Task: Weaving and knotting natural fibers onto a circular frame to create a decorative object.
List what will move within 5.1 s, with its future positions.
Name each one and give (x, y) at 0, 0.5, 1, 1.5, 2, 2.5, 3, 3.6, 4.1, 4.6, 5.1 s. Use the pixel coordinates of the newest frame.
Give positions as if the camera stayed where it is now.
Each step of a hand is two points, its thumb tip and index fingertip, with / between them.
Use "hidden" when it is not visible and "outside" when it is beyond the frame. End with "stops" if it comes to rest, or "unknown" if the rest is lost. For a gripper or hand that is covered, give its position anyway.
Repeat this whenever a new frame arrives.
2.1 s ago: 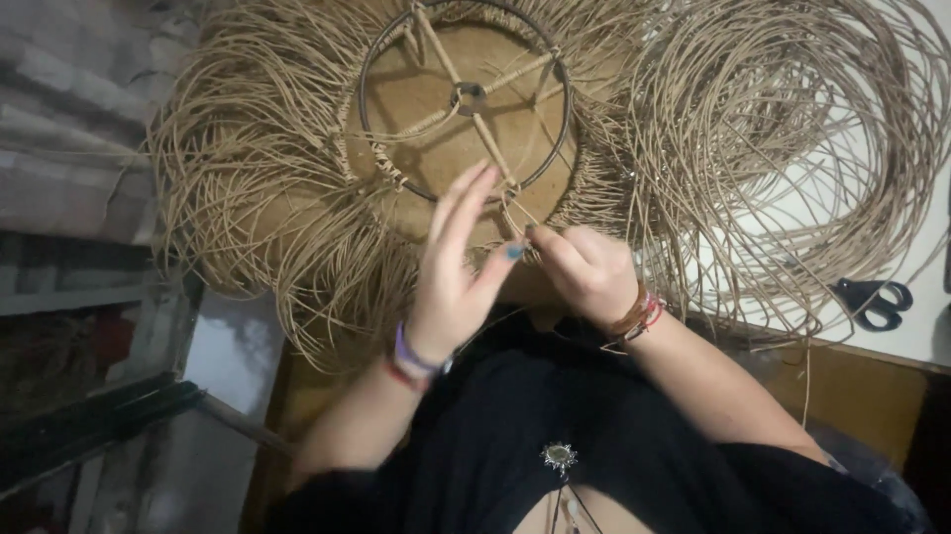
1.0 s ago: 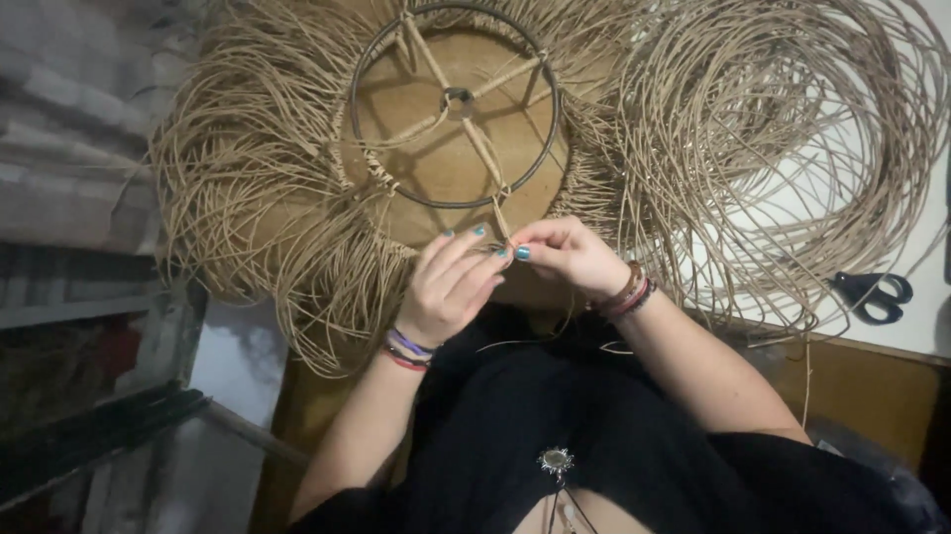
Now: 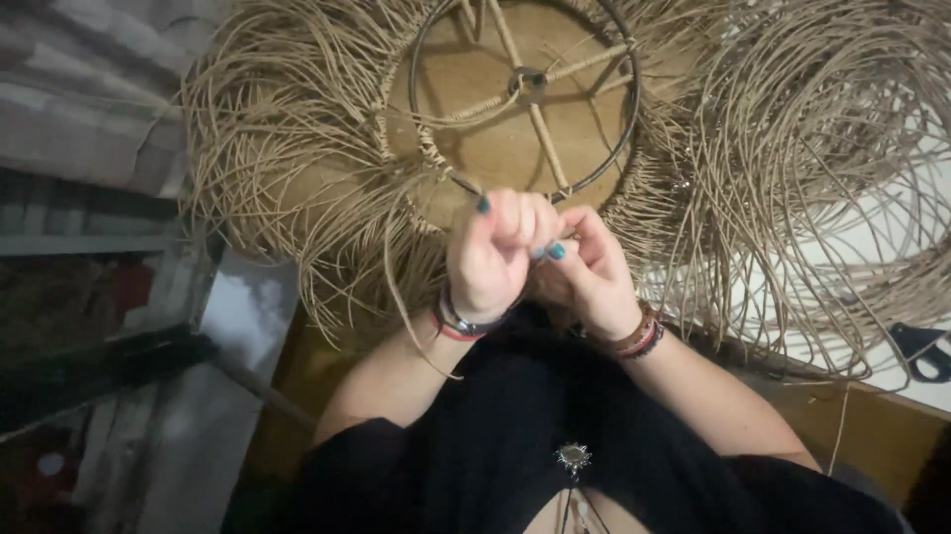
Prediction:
tan fiber strand: (404, 304) (538, 200) (536, 235) (573, 410) (597, 398) (531, 388) (376, 236) hidden hidden hidden hidden
tan fiber strand: hidden hidden hidden hidden hidden hidden hidden hidden (781, 196) (674, 84) (615, 362)
left hand: (478, 199)/(497, 245) (445, 74)/(458, 133) (517, 309)/(513, 348) (522, 212)/(539, 211) (542, 221)/(542, 207) (443, 177)/(446, 200) (347, 259)/(354, 238) (689, 270)/(719, 266) (782, 98)/(808, 98) (505, 102)/(528, 100) (583, 189)/(633, 147)
right hand: (555, 242)/(552, 228) (562, 250)/(567, 251) (542, 251)/(522, 267) (575, 212)/(555, 176) (561, 192)/(539, 175) (553, 200)/(549, 190) (542, 211)/(536, 171) (780, 230)/(803, 224) (823, 253)/(835, 255) (896, 271)/(896, 269) (905, 335)/(882, 302)

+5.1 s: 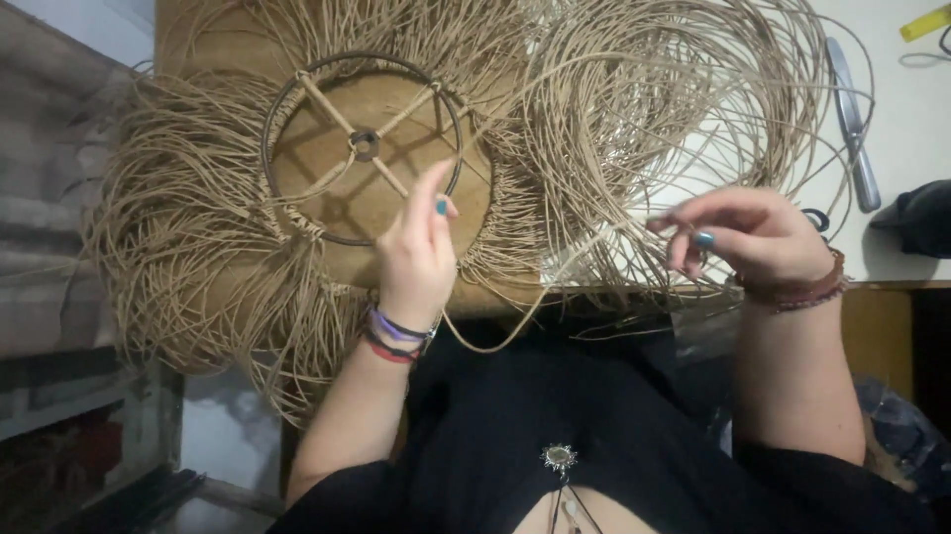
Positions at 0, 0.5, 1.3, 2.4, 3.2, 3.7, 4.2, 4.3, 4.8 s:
tan fiber strand: (498, 346) (595, 233) (631, 270) (621, 219) (646, 363) (651, 348) (552, 342) (540, 350) (457, 289)
left hand: (427, 211)/(444, 165) (592, 246)/(590, 177) (605, 285)/(612, 294) (579, 251)/(578, 257) (686, 85)/(704, 71) (584, 166)/(599, 97) (502, 230)/(545, 214) (414, 220)/(443, 213) (347, 268)/(370, 264)
right hand: (705, 240)/(673, 221) (617, 229)/(610, 227) (665, 203)/(651, 197) (711, 35)/(691, 41) (682, 216)/(694, 257) (665, 259)/(686, 287) (568, 347)/(599, 358) (564, 353)/(592, 363) (549, 274)/(525, 265)

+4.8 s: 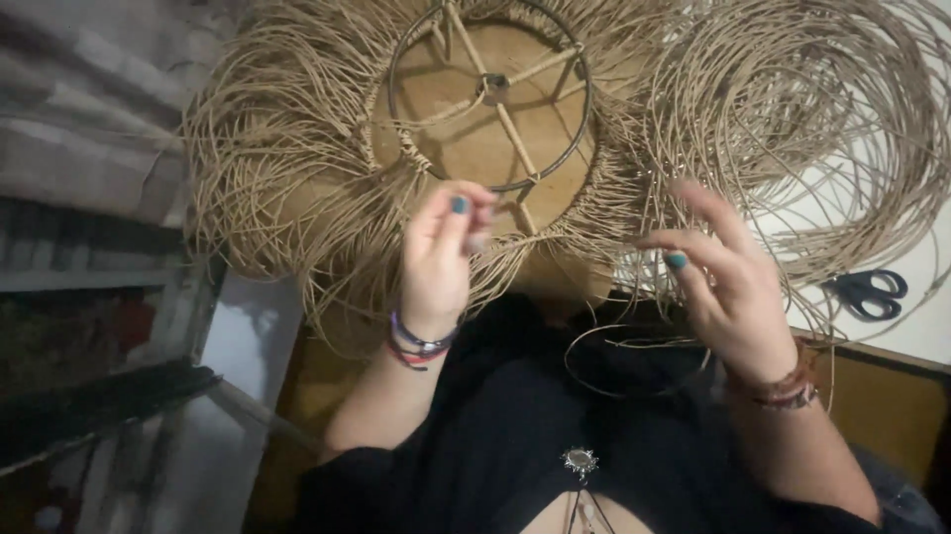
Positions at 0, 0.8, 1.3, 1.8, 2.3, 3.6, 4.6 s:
tan fiber strand: (572, 249) (582, 239) (594, 211) (536, 265) (491, 342) (541, 271) (586, 271)
left hand: (467, 201)/(490, 203) (554, 202)/(580, 194) (602, 216)/(631, 215) (373, 199)/(395, 186) (603, 334)/(607, 286) (460, 293)/(478, 302) (549, 269)/(572, 263)
right hand: (679, 257)/(643, 244) (592, 248)/(591, 243) (591, 235)/(592, 230) (671, 295)/(660, 302) (618, 325)/(602, 313) (615, 286)/(616, 263) (612, 268)/(601, 260)

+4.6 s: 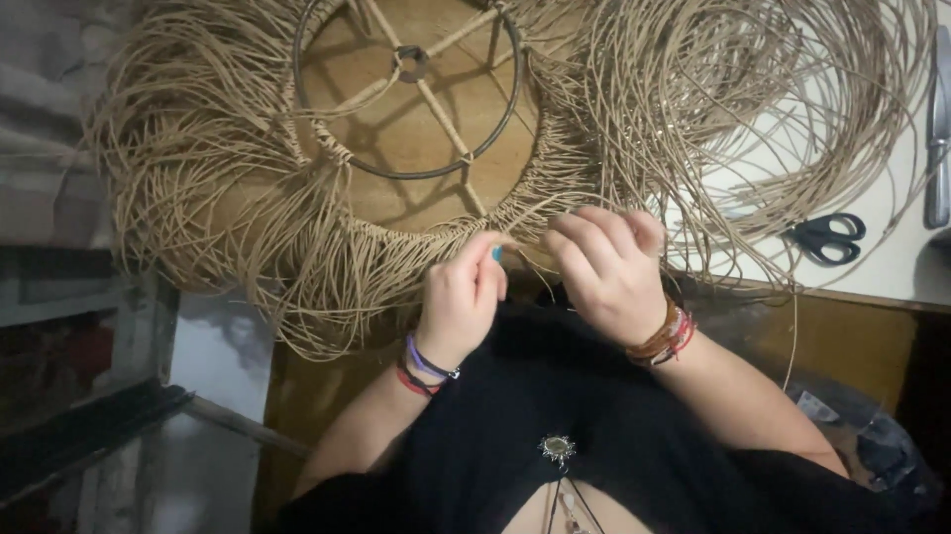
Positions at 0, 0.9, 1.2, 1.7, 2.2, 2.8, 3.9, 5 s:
tan fiber strand: (528, 252) (534, 241) (551, 233) (559, 241) (533, 262) (537, 280) (512, 276) (396, 163)
left hand: (490, 253)/(514, 244) (479, 242)/(506, 239) (504, 252)/(536, 248) (528, 260)/(563, 257) (493, 238)/(523, 237) (486, 267)/(513, 270) (445, 284)/(457, 283) (399, 191)/(377, 139)
right hand: (552, 246)/(542, 238) (575, 256)/(569, 257) (635, 218)/(605, 225) (607, 229)/(593, 233) (583, 275)/(594, 276) (601, 282)/(598, 284) (599, 266)/(610, 267) (439, 159)/(428, 149)

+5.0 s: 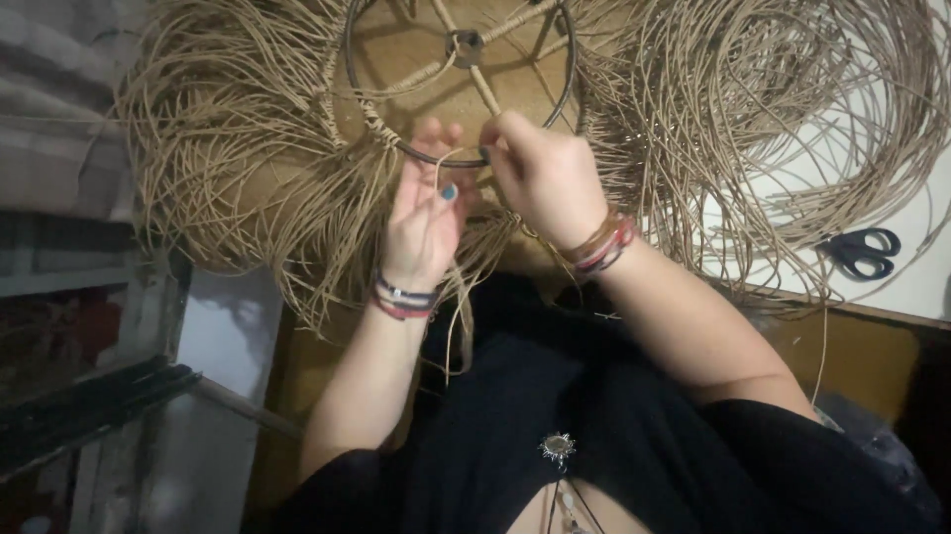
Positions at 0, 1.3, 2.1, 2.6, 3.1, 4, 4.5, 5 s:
tan fiber strand: (450, 154) (538, 185) (526, 244) (513, 237) (492, 296) (488, 168) (479, 166) (475, 179)
left hand: (452, 183)/(433, 128) (542, 148)/(554, 149) (552, 346)/(561, 335) (500, 285)/(508, 238) (523, 270)/(529, 230) (356, 73)/(397, 144) (343, 21)/(381, 104) (433, 259)/(424, 300)
right hand: (494, 152)/(485, 142) (538, 213)/(541, 188) (535, 212)/(520, 205) (532, 222)/(521, 235) (521, 220)/(502, 222) (519, 204)/(523, 212) (501, 215)/(517, 237) (500, 222)/(497, 260)

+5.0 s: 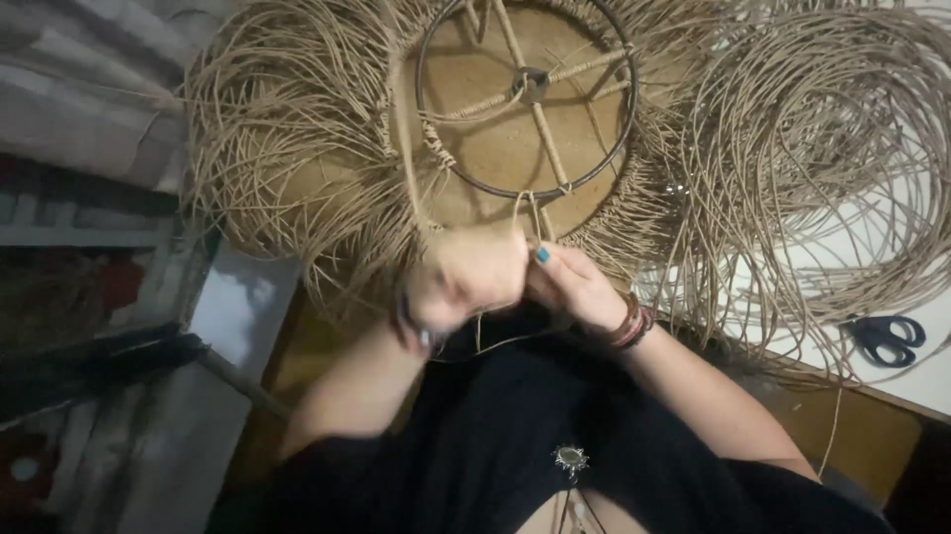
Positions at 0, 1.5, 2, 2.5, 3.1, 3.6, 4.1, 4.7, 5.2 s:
tan fiber strand: (523, 208) (493, 367) (394, 243) hidden hidden hidden hidden hidden hidden
tan fiber strand: hidden hidden hidden hidden (715, 165) (684, 303) (665, 438) (732, 448) (700, 347)
left hand: (479, 282)/(461, 318) (493, 190)/(499, 188) (376, 273)/(377, 250) (576, 300)/(603, 272) (665, 213)/(702, 223) (633, 350)/(631, 359) (713, 249)/(749, 248) (680, 52)/(723, 85) (688, 330)/(680, 329)
right hand: (536, 250)/(527, 286) (557, 193)/(525, 182) (546, 205)/(521, 184) (618, 305)/(597, 285) (882, 356)/(851, 349) (785, 235)/(750, 222) (734, 287)/(694, 306) (774, 338)/(718, 316) (759, 272)/(716, 294)

